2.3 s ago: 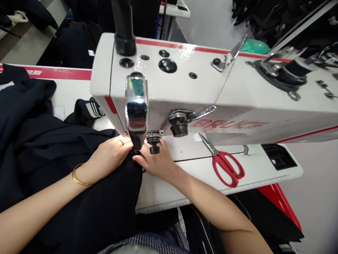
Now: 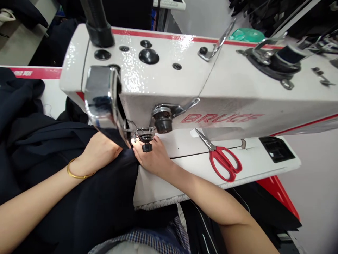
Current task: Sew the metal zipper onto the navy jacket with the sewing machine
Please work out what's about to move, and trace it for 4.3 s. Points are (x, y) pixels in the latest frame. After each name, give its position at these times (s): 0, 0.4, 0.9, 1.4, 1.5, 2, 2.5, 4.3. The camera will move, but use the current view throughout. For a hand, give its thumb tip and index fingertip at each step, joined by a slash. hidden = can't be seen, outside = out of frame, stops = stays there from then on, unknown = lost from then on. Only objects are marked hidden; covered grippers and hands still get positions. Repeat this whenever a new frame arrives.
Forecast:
navy jacket: (63, 152) (56, 153) (56, 162) (61, 155) (61, 156) (58, 161) (65, 153) (64, 153)
left hand: (126, 141)/(116, 148) (126, 159)/(123, 152) (112, 166)/(116, 164) (116, 163)/(117, 165) (113, 160)/(114, 164) (118, 155)/(125, 153) (119, 151)/(123, 150) unknown
right hand: (137, 149)/(134, 143) (141, 145)/(135, 143) (132, 168)/(127, 164) (130, 166)/(127, 164) (131, 161)/(127, 160) (134, 169)/(129, 169) (131, 180)/(128, 178) (131, 158)/(134, 154)

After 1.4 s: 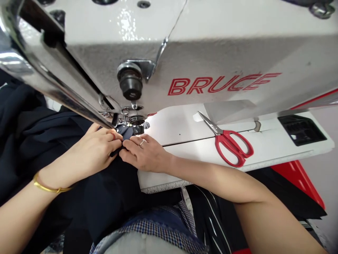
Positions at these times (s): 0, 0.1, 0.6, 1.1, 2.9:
left hand: (114, 149)/(116, 151) (110, 147)/(112, 151) (116, 142)/(124, 141) (116, 138)/(121, 137) unknown
right hand: (128, 151)/(125, 151) (128, 147)/(125, 147) (132, 155)/(129, 155) (130, 165)/(127, 164) (129, 144)/(134, 142)

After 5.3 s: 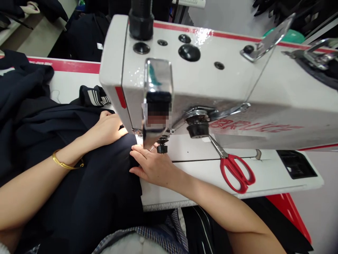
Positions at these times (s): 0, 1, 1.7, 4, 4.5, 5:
navy jacket: (74, 173) (67, 171) (11, 215) (55, 191) (48, 162) (53, 158)
right hand: (130, 170)/(133, 154) (138, 169)/(139, 153) (151, 227)/(152, 207) (130, 187)/(118, 177) (139, 153)/(142, 154) (132, 151)/(139, 152)

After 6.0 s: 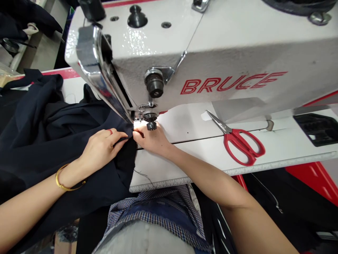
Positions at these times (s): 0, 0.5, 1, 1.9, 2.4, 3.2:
navy jacket: (66, 148) (65, 144) (73, 138) (66, 141) (62, 139) (57, 144)
left hand: (126, 140)/(126, 137) (132, 132)/(121, 141) (122, 130)/(119, 137) (125, 131)/(121, 140) (115, 130)/(115, 135) (120, 143)/(124, 140)
right hand: (136, 132)/(141, 140) (133, 133)/(135, 138) (137, 131)/(138, 136) (131, 135)/(131, 139) (135, 132)/(135, 137) (137, 135)/(136, 139)

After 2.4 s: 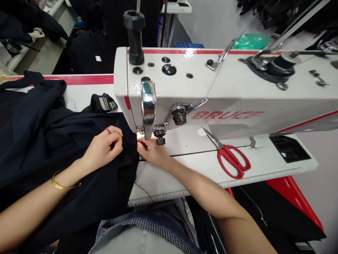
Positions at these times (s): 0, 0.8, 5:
navy jacket: (69, 148) (64, 153) (85, 145)
left hand: (122, 141)/(120, 145) (126, 154)/(129, 151) unknown
right hand: (139, 144)/(139, 149) (140, 146)/(140, 150) (144, 158)/(142, 159)

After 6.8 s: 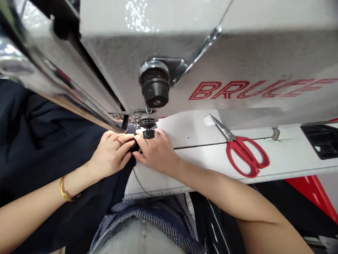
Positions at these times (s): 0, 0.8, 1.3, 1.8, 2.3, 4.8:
navy jacket: (58, 152) (29, 163) (36, 163) (41, 159) (48, 155) hidden
left hand: (130, 150)/(134, 143) (37, 172)/(60, 161) (95, 156)/(101, 151) (110, 158)/(115, 151) (126, 168)/(133, 163) unknown
right hand: (134, 151)/(137, 139) (99, 193)/(92, 185) (123, 180)/(120, 167) (122, 191)/(115, 183) (137, 190)/(126, 180) unknown

